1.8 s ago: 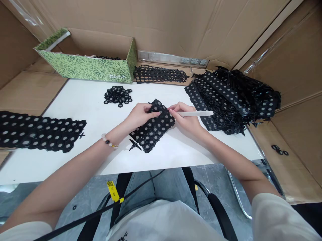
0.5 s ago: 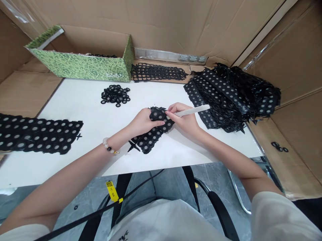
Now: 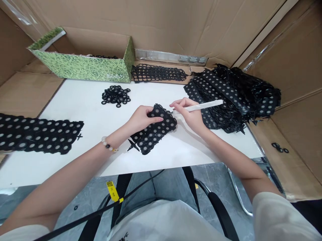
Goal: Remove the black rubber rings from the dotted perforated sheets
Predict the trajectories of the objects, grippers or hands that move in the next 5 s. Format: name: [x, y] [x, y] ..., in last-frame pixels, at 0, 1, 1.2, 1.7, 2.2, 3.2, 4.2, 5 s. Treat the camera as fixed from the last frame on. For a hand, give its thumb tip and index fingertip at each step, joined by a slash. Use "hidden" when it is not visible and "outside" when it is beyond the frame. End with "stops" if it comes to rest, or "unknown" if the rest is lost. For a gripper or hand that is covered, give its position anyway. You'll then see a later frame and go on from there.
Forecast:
white pen-like tool: [200, 106] [192, 114] [195, 114] [200, 111] [193, 119] [194, 115] [193, 114] [188, 117]
right hand: [172, 105]/[180, 114] [168, 111]/[173, 116] [170, 109]/[174, 116] [172, 106]/[178, 113] [168, 110]/[172, 116] [168, 112]/[174, 116] stops

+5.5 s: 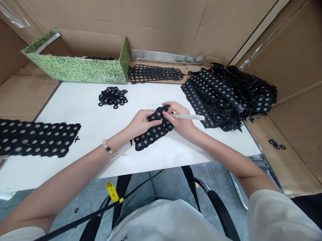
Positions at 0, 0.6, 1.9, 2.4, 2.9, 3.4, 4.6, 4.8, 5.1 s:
black dotted rubber sheet: [154, 129] [151, 126] [150, 127] [150, 126] [149, 125] stops
white pen-like tool: [187, 117] [188, 110] [182, 118] [182, 117] [187, 110] [186, 114] [182, 119] [179, 120] [186, 111]
left hand: [163, 122]/[158, 123] [159, 120]/[155, 119] [160, 122]/[157, 122] [161, 121]/[158, 121] [161, 121]/[156, 116] [160, 121]/[155, 123] [160, 120]/[159, 116] stops

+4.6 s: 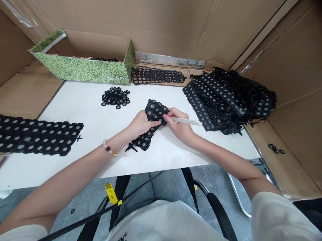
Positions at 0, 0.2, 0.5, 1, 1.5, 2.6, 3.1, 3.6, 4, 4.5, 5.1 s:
white pen-like tool: [184, 121] [181, 122] [188, 114] [197, 115] [195, 117] [192, 117] [192, 114] [187, 120] [181, 123] [181, 122] [193, 114]
left hand: [162, 122]/[161, 118] [162, 122]/[161, 119] [163, 122]/[160, 117] [163, 118]/[161, 115] [164, 121]/[164, 116] [160, 124]/[158, 117] [162, 123]/[161, 116] [162, 122]/[159, 117] [162, 121]/[158, 114] [163, 121]/[159, 114] [162, 119]/[157, 111]
right hand: [165, 116]/[171, 121] [164, 116]/[170, 121] [165, 112]/[173, 118] [170, 112]/[175, 117] [167, 114]/[174, 120] [169, 110]/[174, 117] [166, 113]/[172, 119] [165, 116]/[171, 122] [164, 116]/[169, 122] [163, 115]/[168, 121] [168, 110]/[174, 119]

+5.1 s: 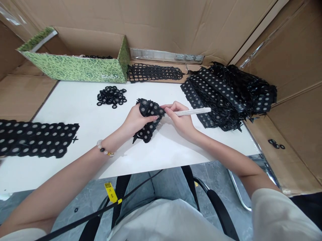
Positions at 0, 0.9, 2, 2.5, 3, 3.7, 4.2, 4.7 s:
white pen-like tool: [191, 112] [181, 120] [192, 109] [191, 114] [186, 119] [195, 109] [192, 111] [187, 114]
left hand: [159, 118]/[154, 110] [161, 119]/[157, 110] [158, 118]/[155, 113] [160, 119]/[158, 112] [160, 118]/[155, 112] [159, 115]/[155, 115] [160, 119]/[154, 120] [161, 119]/[155, 122]

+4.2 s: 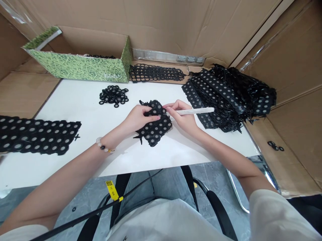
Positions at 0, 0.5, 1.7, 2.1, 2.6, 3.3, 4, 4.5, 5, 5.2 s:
white pen-like tool: [193, 111] [188, 114] [194, 112] [190, 118] [192, 113] [194, 114] [191, 118] [190, 118] [193, 112] [190, 110]
left hand: [162, 119]/[155, 120] [162, 119]/[156, 122] [163, 117]/[160, 121] [161, 117]/[161, 120] [161, 116]/[159, 119] [160, 115]/[161, 116] [161, 116]/[161, 116] [162, 116]/[161, 116] [163, 120]/[156, 123] [162, 120]/[154, 122]

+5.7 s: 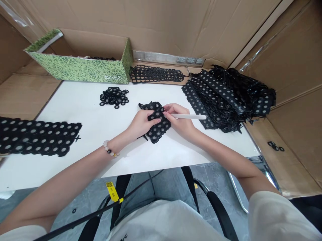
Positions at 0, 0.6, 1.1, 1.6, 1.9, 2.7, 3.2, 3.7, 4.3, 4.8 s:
black dotted rubber sheet: [156, 123] [156, 123] [153, 123] [154, 122] [154, 121] [152, 118] stops
white pen-like tool: [187, 116] [190, 112] [188, 112] [190, 113] [186, 120] [189, 105] [192, 110] [192, 113] [189, 118] [195, 110]
left hand: [162, 120]/[158, 123] [161, 118]/[155, 121] [161, 126]/[161, 118] [161, 120]/[160, 117] [161, 121]/[159, 120] [158, 114]/[155, 111] [164, 121]/[161, 112] [163, 118]/[160, 112] [163, 116]/[160, 112] [163, 119]/[160, 112]
right hand: [164, 113]/[170, 118] [165, 110]/[171, 116] [163, 111]/[169, 117] [165, 111]/[171, 117] [164, 114]/[169, 119] [169, 105]/[175, 112] [167, 109]/[174, 116] [167, 108]/[173, 114] [166, 111]/[170, 116] [171, 104]/[177, 110]

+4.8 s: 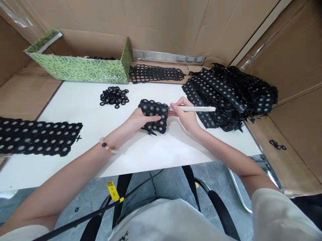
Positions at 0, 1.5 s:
white pen-like tool: [195, 109] [187, 118]
right hand: [171, 103]/[177, 109] [164, 111]/[170, 117]

